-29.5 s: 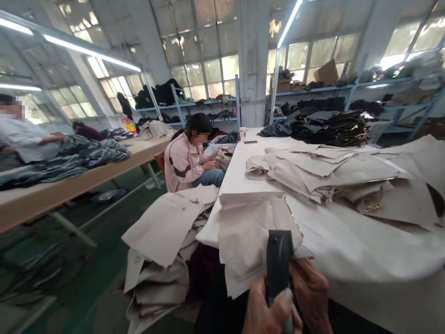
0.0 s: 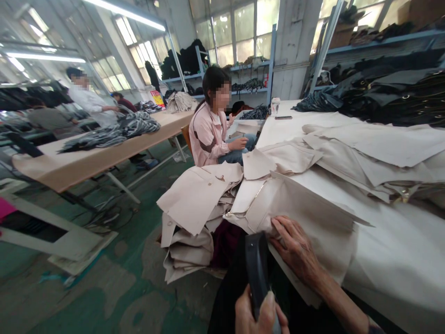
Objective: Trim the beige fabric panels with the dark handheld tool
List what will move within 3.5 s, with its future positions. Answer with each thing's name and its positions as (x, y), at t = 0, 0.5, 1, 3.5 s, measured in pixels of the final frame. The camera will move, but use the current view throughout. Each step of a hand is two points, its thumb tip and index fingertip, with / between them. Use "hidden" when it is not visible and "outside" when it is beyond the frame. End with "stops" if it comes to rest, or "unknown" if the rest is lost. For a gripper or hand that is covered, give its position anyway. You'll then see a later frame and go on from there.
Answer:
dark handheld trimmer: hidden hidden (282, 250) (255, 266)
beige fabric garment panel: (299, 223) (299, 230) (312, 250) (331, 225)
right hand: (273, 236)/(270, 221) (298, 199)/(295, 187) (314, 201)/(317, 215) (299, 244)/(289, 225)

